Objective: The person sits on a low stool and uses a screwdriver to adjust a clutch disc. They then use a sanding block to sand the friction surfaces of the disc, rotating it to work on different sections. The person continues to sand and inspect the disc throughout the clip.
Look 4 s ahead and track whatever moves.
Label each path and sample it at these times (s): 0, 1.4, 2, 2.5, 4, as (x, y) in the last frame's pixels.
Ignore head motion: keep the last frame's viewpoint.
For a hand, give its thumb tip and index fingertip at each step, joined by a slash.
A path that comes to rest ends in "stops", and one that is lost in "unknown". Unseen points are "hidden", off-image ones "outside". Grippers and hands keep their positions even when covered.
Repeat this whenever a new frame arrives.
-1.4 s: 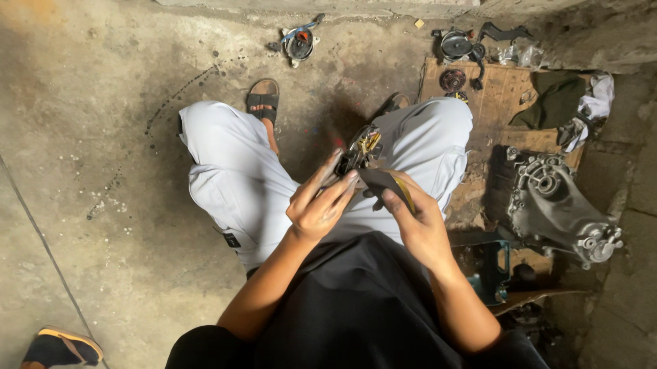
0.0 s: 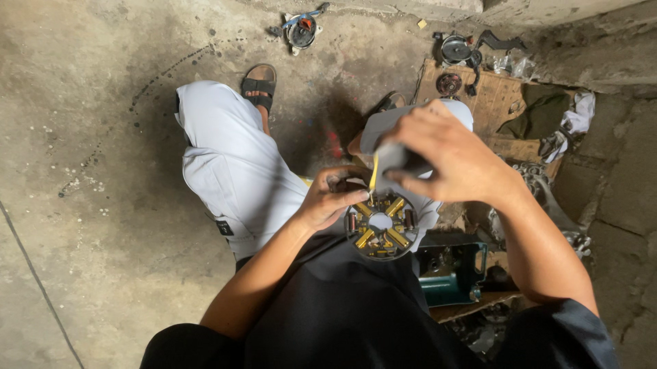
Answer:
round metal disc with brass fittings: (381, 223) (366, 157) (365, 157) (358, 152) (372, 161)
folded gray and yellow sandpaper: (392, 166) (386, 179) (385, 174) (378, 177) (332, 187)
left hand: (363, 196)/(369, 178) (360, 175)/(367, 167) (366, 177)/(364, 166) (353, 167)/(349, 158) (355, 176)/(352, 162)
right hand: (392, 177)/(388, 150) (388, 182)/(381, 172) (387, 178)/(378, 166) (372, 178)/(371, 165) (401, 150)/(381, 148)

